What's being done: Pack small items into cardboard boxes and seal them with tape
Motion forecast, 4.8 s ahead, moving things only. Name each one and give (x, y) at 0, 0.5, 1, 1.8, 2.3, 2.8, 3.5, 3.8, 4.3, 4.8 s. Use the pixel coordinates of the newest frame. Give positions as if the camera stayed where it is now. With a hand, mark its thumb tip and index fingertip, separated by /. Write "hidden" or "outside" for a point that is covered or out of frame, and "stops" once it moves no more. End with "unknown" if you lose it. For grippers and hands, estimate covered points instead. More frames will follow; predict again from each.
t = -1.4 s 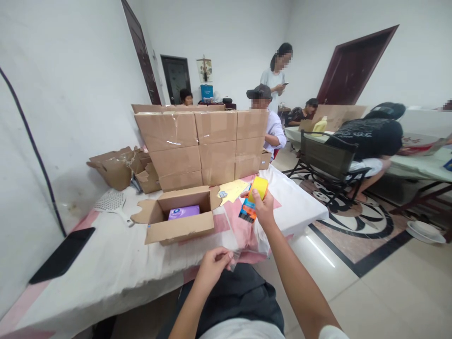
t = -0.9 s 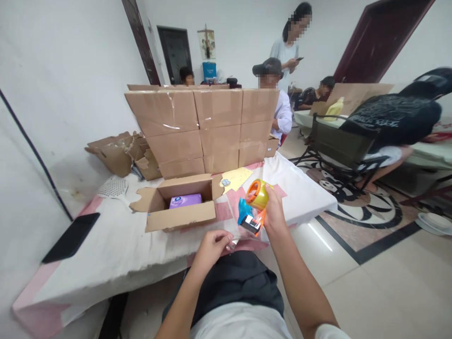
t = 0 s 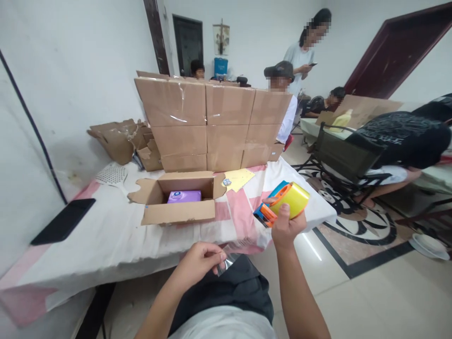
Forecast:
orange and blue tape dispenser with yellow roll: (282, 203) (285, 202) (255, 194) stops
strip of clear tape: (227, 260) (206, 263) (202, 260) (189, 277) (190, 270) (191, 264) (201, 267) (207, 268) (227, 199) (210, 182)
left hand: (228, 254)/(227, 267) (205, 257)/(204, 264) (206, 248)/(205, 255) (187, 277)/(186, 284) (186, 276)/(186, 281) (189, 265)/(189, 271) (198, 279)/(202, 289) (185, 267)/(191, 269) (164, 220)/(154, 192) (157, 196)/(140, 184)
right hand: (283, 202)/(274, 200) (308, 186)/(294, 187) (264, 183)/(256, 186) (241, 249)/(239, 252) (228, 244)/(228, 236) (215, 247)/(214, 240) (205, 255)/(199, 264) (219, 242)/(215, 250) (231, 195)/(229, 201) (213, 182)/(212, 188)

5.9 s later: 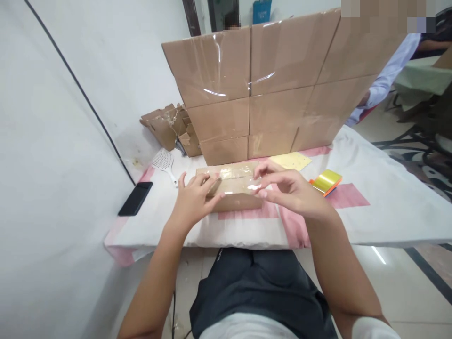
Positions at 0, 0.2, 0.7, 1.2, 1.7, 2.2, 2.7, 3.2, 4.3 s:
strip of clear tape: (251, 192) (225, 189) (222, 184) (227, 184) (230, 183) hidden hidden hidden (224, 178)
left hand: (221, 194)/(220, 177) (225, 195)/(222, 179) (225, 194)/(219, 172) (221, 195)/(228, 189) (221, 195)/(229, 189) (224, 202)/(232, 194) (231, 212)/(236, 196) (229, 213)/(231, 200) (226, 213)/(230, 207)
right hand: (263, 195)/(256, 197) (232, 180)/(234, 189) (221, 171)/(220, 174) (224, 167)/(223, 172) (227, 164)/(226, 164) (219, 171)/(226, 164) (220, 167)/(230, 163) (241, 151)/(245, 158) (262, 163)/(259, 164)

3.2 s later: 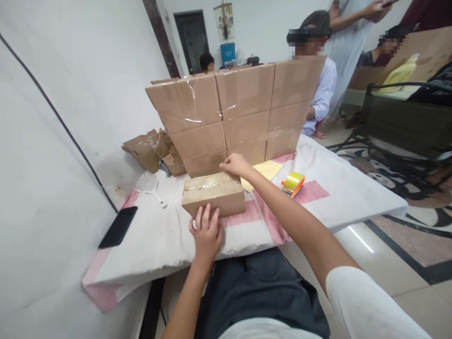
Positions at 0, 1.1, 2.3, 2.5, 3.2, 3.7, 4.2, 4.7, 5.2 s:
small blue and white sticker: hidden (244, 171) (253, 199) (253, 200) (253, 202) (253, 201) (250, 191) (242, 193) (241, 193)
left hand: (218, 223)/(219, 209) (215, 223)/(218, 217) (253, 200)/(252, 203) (251, 201)/(251, 205) (252, 200)/(253, 207) (251, 198)/(249, 205) (212, 183)/(207, 183) (202, 182)/(197, 181) (203, 183)/(197, 181)
right hand: (222, 165)/(227, 170) (242, 173)/(241, 174) (256, 195)/(252, 193) (254, 201)/(252, 197) (254, 202)/(254, 203) (255, 202)/(254, 200) (252, 189)/(250, 193) (244, 193)/(243, 196) (243, 197)/(238, 198)

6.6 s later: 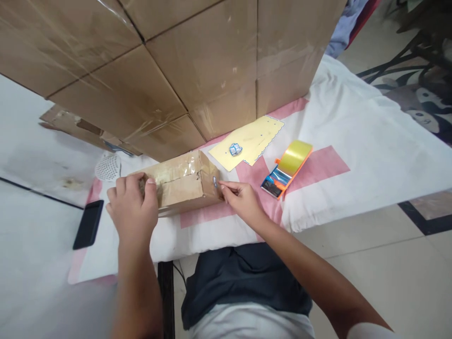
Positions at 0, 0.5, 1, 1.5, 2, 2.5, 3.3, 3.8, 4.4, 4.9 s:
small cardboard box: (179, 184) (178, 182) (176, 184) (175, 186) (173, 186) (170, 186) (170, 199) (148, 209) (152, 203) (155, 204)
small blue and white sticker: (215, 182) (213, 181) (213, 183) (213, 187) (210, 184) (205, 184) hidden hidden (199, 216) (197, 218)
left hand: (150, 182)/(147, 176) (151, 181)/(146, 175) (150, 181)/(144, 176) (149, 184)/(142, 178) (145, 181)/(143, 176) (145, 180)/(142, 176) (143, 188)/(144, 179) (187, 221)/(163, 212) (202, 216)/(170, 214) (201, 218)/(167, 213)
right hand: (222, 188)/(215, 183) (216, 195)/(207, 195) (213, 195)/(203, 193) (217, 193)/(206, 179) (216, 188)/(208, 181) (214, 199)/(204, 197) (207, 204)/(206, 174) (208, 207)/(206, 193) (202, 212)/(210, 199) (201, 210)/(211, 200)

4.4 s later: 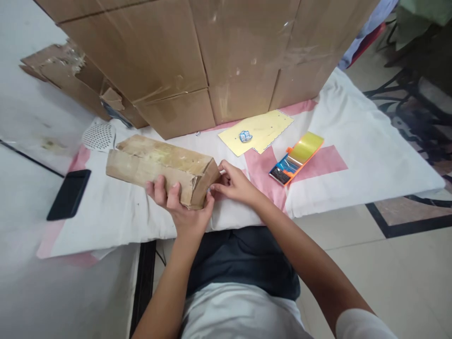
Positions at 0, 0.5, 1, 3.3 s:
small cardboard box: (164, 169) (168, 171) (167, 177) (379, 48)
small blue and white sticker: (210, 191) (207, 193) (207, 199) (366, 79)
left hand: (209, 195)/(181, 184) (207, 197)/(179, 183) (196, 204)/(166, 185) unknown
right hand: (210, 189)/(219, 178) (209, 188)/(220, 179) (198, 216)/(212, 167) (339, 103)/(358, 92)

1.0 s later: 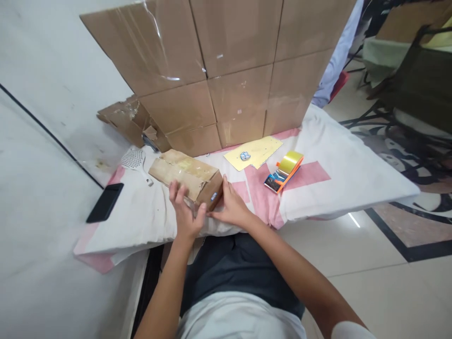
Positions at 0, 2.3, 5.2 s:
small cardboard box: (187, 179) (330, 95) (330, 95)
small blue and white sticker: (214, 197) (333, 112) (333, 112)
right hand: (206, 215)/(218, 177) (317, 128)/(331, 120) (307, 130)/(313, 127)

